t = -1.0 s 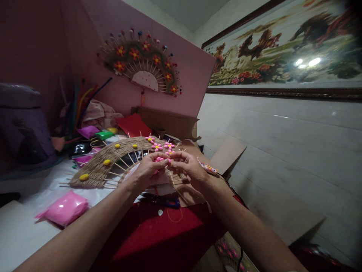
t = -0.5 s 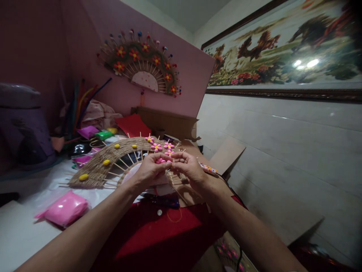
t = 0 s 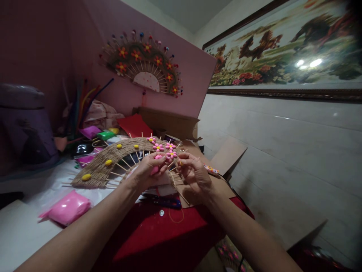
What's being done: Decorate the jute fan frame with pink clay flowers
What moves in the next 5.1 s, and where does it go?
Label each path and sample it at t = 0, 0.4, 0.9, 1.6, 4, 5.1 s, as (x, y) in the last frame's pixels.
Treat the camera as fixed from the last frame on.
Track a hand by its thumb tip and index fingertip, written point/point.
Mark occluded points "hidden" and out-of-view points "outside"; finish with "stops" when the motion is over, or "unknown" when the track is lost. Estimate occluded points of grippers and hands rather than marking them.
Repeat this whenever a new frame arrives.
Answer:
pink clay lump: (157, 165) (156, 170) (152, 168) (154, 169) (148, 162) hidden
small yellow clay piece: (179, 161) (175, 169) (176, 197) hidden hidden hidden
left hand: (171, 158)/(169, 158) (170, 154)/(169, 161) (165, 153)/(168, 154) (169, 154)/(171, 158) (159, 144)/(155, 151) (151, 146)/(149, 156)
right hand: (180, 162)/(180, 157) (174, 169)/(173, 165) (171, 201)/(171, 195) (188, 157)/(189, 160) (215, 129)/(198, 133) (184, 142)/(173, 145)

